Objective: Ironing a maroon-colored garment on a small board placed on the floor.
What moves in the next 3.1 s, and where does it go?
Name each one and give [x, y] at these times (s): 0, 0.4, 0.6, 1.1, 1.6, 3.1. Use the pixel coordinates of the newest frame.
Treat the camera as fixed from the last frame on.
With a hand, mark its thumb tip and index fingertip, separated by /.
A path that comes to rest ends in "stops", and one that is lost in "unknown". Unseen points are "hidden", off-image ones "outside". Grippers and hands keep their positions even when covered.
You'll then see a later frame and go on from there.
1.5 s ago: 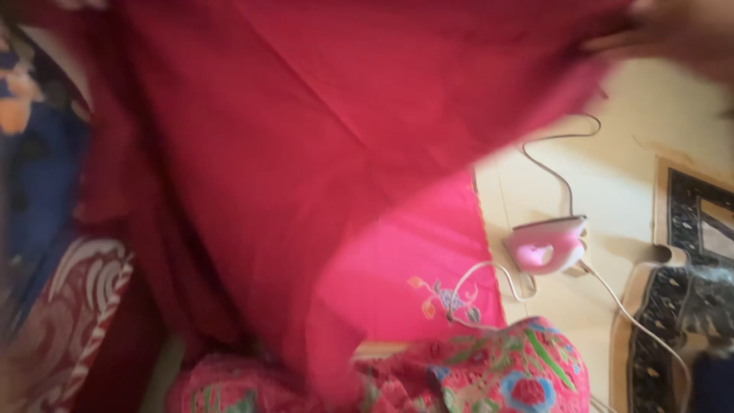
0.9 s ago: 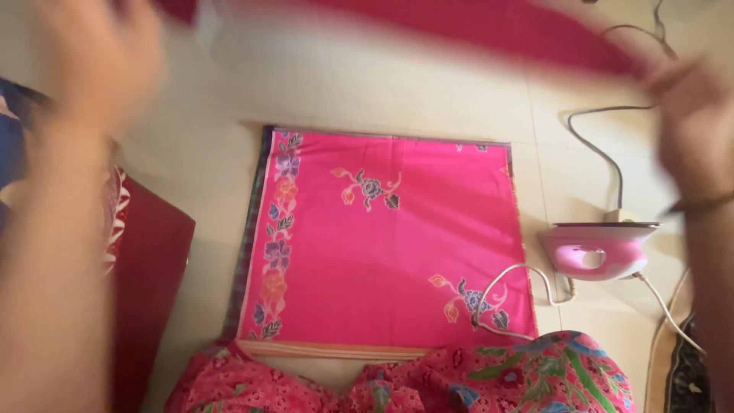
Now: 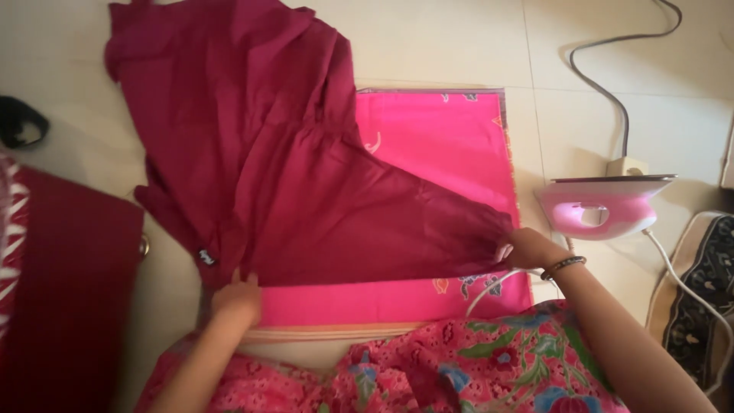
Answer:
maroon garment: [270, 155] [265, 146] [265, 151] [279, 162] [280, 158] [287, 157]
left hand: [250, 297]/[251, 272] [378, 157]/[375, 147] [364, 166]/[357, 151] [415, 217]/[403, 182] [449, 245]/[442, 201] [461, 239]/[453, 201]
right hand: [507, 261]/[499, 259] [417, 261]/[407, 224] [425, 281]/[417, 225] [451, 205]/[456, 183] [461, 197]/[473, 193] [507, 239]/[519, 249]

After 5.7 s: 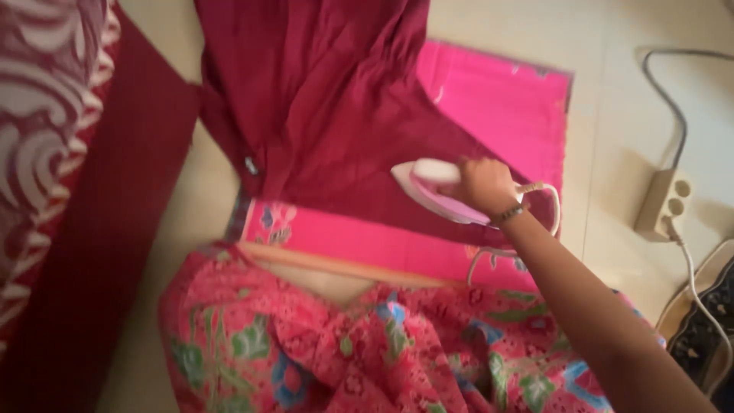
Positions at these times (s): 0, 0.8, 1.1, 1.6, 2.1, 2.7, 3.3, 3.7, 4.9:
maroon garment: [327, 103] [317, 133] [319, 131] [317, 135] [316, 129] [324, 128] [323, 134] [317, 131] [331, 108]
pink and white iron: [447, 190] [444, 205] [415, 243] [449, 225] [389, 218] [339, 204] [476, 232] [387, 224] [446, 204]
right hand: [438, 193]/[462, 174] [437, 214]/[456, 189] [415, 250]/[433, 223] [445, 230]/[472, 214] [388, 224]/[405, 196] [335, 211]/[350, 187] [468, 238]/[489, 214] [382, 227]/[403, 204] [530, 184]/[537, 184]

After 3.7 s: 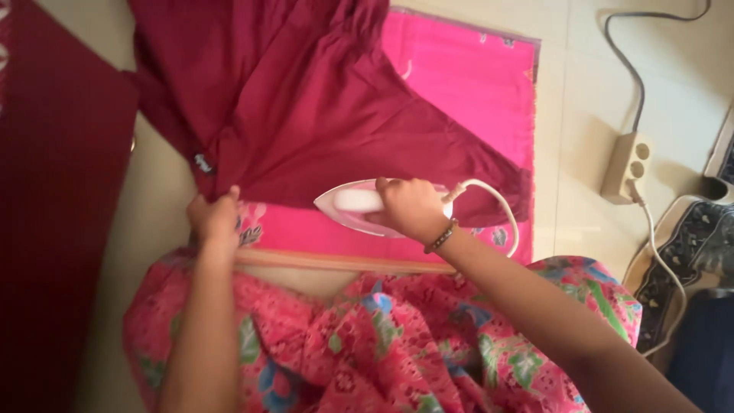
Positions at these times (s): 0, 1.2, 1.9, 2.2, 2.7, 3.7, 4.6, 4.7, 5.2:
maroon garment: [287, 103] [301, 76] [305, 68] [307, 73] [330, 70] [338, 60] [313, 71] [318, 71] [341, 61]
pink and white iron: [373, 208] [430, 185] [449, 162] [437, 132] [439, 185] [469, 155] [443, 163] [455, 162] [481, 173]
left hand: [234, 187]/[221, 187] [435, 194]/[419, 150] [448, 158]/[437, 111] [435, 125]/[427, 78] [432, 186]/[431, 139] [469, 154]/[493, 141] [442, 160]/[456, 141] [453, 160]/[468, 142] [494, 162]/[497, 156]
right hand: [367, 212]/[388, 185] [517, 156]/[523, 154] [507, 176]/[512, 169] [509, 178]/[514, 174] [519, 176]/[529, 180] [522, 184]/[527, 185] [521, 161]/[526, 171] [529, 162]/[533, 168] [531, 200]/[534, 214]

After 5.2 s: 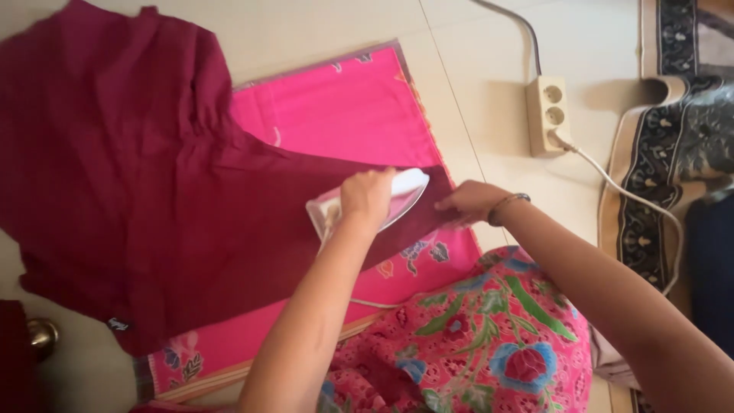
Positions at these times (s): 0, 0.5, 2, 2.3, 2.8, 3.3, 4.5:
maroon garment: [166, 172] [153, 179] [130, 167] [139, 179] [158, 171] [152, 175] [153, 169]
pink and white iron: [373, 203] [351, 209] [322, 192] [303, 204] [377, 199] [339, 231] [376, 220]
left hand: [380, 187]/[383, 177] [351, 198]/[357, 183] [326, 173]/[321, 175] [297, 195]/[300, 183] [381, 179]/[384, 178] [338, 226]/[344, 209] [380, 208]/[386, 202]
right hand: [437, 207]/[447, 218] [435, 207]/[440, 207] [434, 164]/[434, 174] [426, 180]/[430, 183] [441, 209]/[449, 213] [437, 204]/[444, 207] [443, 222]/[457, 224]

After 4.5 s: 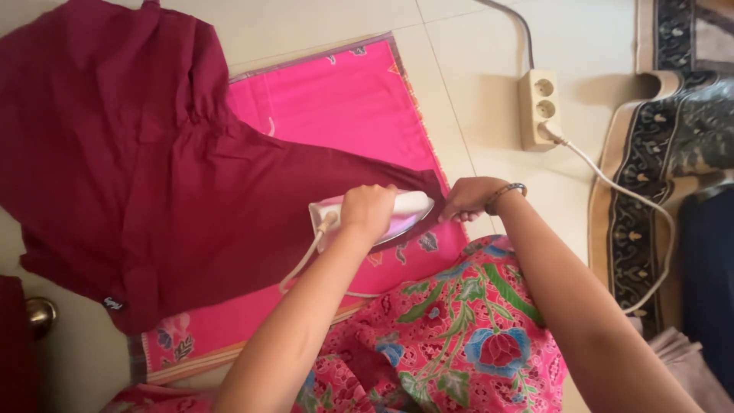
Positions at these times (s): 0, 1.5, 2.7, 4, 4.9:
maroon garment: [161, 161] [176, 186] [176, 186] [142, 187] [142, 179]
pink and white iron: [376, 217] [339, 258] [375, 252] [316, 204] [274, 166]
left hand: [381, 205]/[386, 199] [336, 254]/[349, 240] [376, 246]/[381, 234] [234, 118]/[235, 119] [191, 293]/[186, 290]
right hand: [441, 220]/[454, 222] [456, 178]/[463, 186] [486, 126]/[482, 131] [313, 199]/[310, 162] [256, 153]/[278, 134]

